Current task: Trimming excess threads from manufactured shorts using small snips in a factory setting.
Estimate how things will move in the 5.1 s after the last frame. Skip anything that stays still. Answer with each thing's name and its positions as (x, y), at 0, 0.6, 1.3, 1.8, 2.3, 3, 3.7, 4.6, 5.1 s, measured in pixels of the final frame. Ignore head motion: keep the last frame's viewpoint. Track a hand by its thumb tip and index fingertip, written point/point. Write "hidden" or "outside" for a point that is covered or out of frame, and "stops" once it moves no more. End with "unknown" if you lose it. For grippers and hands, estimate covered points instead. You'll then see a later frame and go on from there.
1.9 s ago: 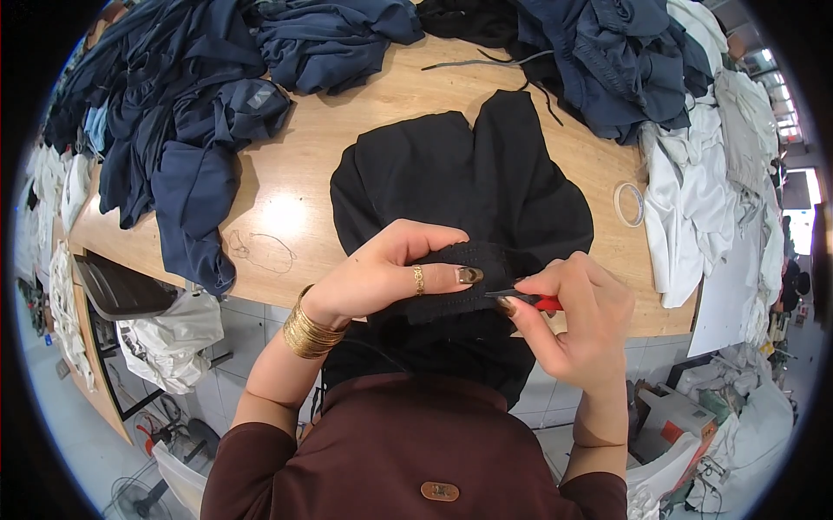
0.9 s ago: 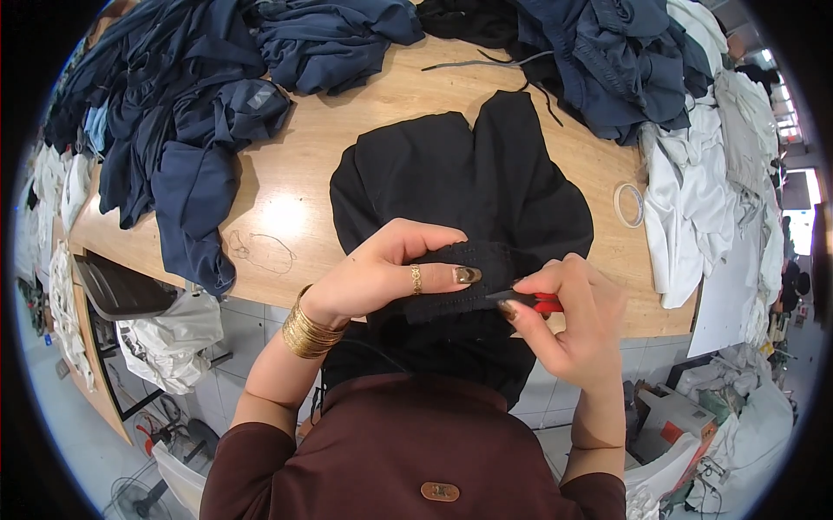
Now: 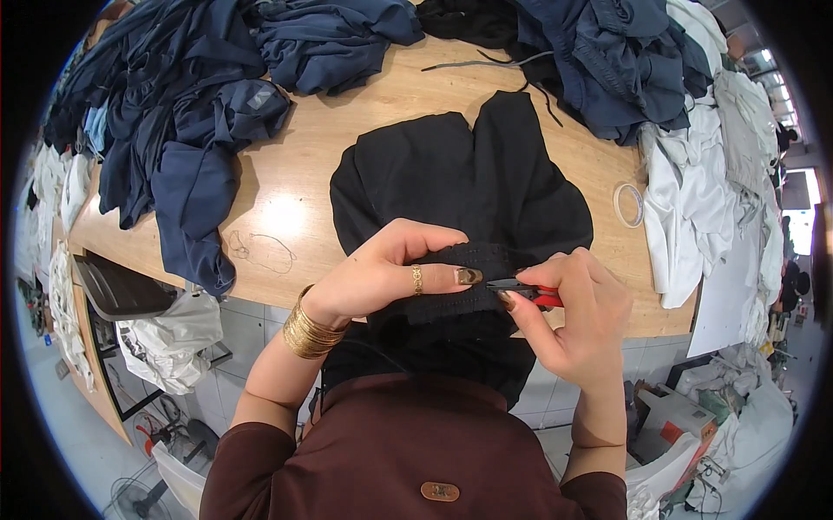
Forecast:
black shorts: (463, 208) (463, 208) (461, 209) (461, 210) (452, 229) (429, 197) (427, 184) (460, 228) (470, 260)
red thread snips: (527, 290) (534, 283) (518, 292) (567, 291) (568, 227) (487, 246) (570, 281) (644, 227) (680, 224)
right hand: (513, 292)/(534, 284) (513, 289)/(533, 282) (510, 301)/(510, 278) (525, 299)/(526, 277) (551, 232)/(555, 209) (498, 245)/(484, 227) (554, 259)/(561, 253) (597, 229)/(606, 227) (633, 220)/(637, 216)

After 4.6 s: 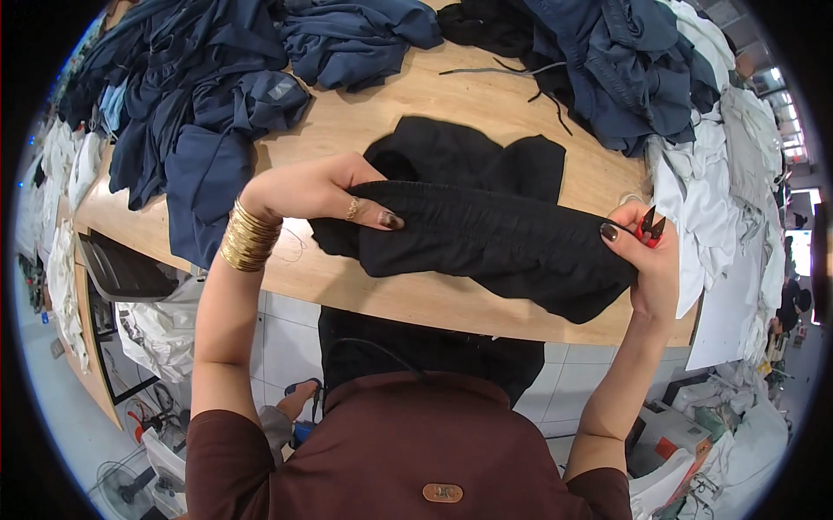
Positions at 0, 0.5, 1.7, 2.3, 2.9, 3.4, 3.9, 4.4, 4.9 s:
black shorts: (475, 221) (484, 250) (487, 237) (484, 232) (488, 232) (486, 231) (488, 234) (494, 237) (437, 184)
red thread snips: (649, 229) (684, 226) (599, 261) (581, 255) (561, 286) (554, 285) (571, 282) (646, 283) (573, 245)
left hand: (391, 225)/(390, 224) (380, 225)/(374, 229) (484, 238)/(507, 242) (498, 257)/(511, 256) (512, 259)/(517, 258) (512, 259)/(515, 260) (501, 246)/(517, 256) (479, 256)/(482, 231) (361, 191)/(367, 169)
right hand: (605, 230)/(613, 228) (639, 221)/(643, 218) (557, 239)/(559, 252) (550, 261)/(571, 231) (548, 295)/(570, 273) (540, 293)/(563, 273) (550, 290)/(572, 271) (625, 256)/(624, 251) (558, 234)/(555, 231)

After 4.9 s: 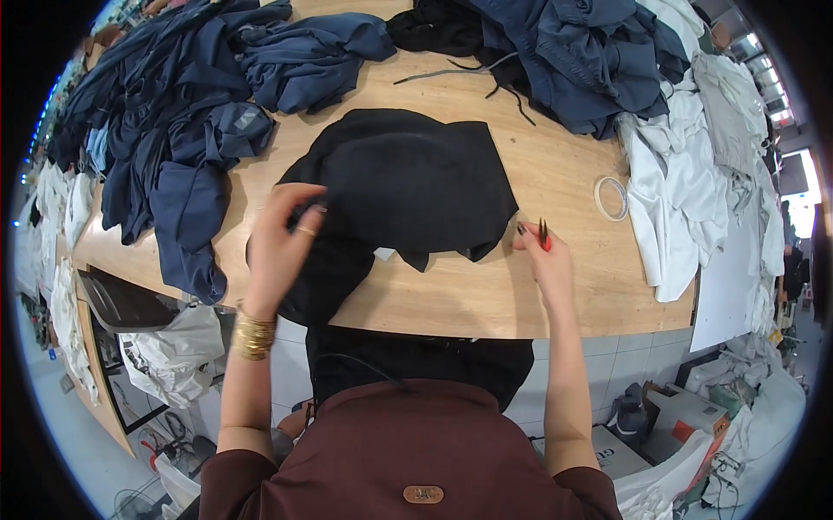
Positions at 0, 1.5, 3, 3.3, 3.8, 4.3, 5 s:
black shorts: (388, 195) (428, 228) (411, 170) (415, 182) (403, 222) (408, 235) (390, 235)
red thread snips: (544, 237) (668, 272) (582, 264) (604, 263) (629, 292) (500, 312) (513, 171)
left hand: (316, 211)/(319, 190) (324, 164)/(323, 176) (283, 253)/(277, 223) (293, 234)/(282, 221) (298, 295)/(289, 265) (306, 264)/(294, 263) (298, 276)/(286, 277)
right hand: (526, 228)/(524, 225) (652, 260)/(654, 256) (564, 261)/(573, 266) (584, 254)/(600, 246) (616, 284)/(621, 288) (509, 304)/(493, 283) (492, 173)/(493, 173)

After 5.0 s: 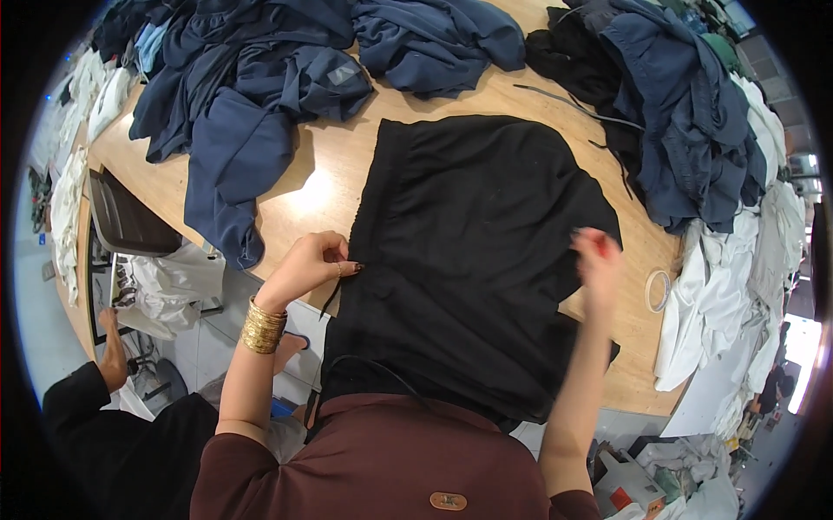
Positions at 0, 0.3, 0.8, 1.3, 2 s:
black shorts: (466, 260) (471, 259) (455, 259) (456, 267) (485, 293)
red thread snips: (599, 242) (628, 294) (618, 350) (622, 294) (592, 319)
left hand: (353, 267)/(339, 263) (373, 215)/(365, 207) (293, 245)/(307, 227) (313, 197)/(313, 179) (544, 296)/(548, 271)
right hand: (580, 236)/(580, 234) (633, 255)/(627, 263) (608, 346)/(607, 345) (606, 282)/(609, 272) (574, 299)/(580, 293)

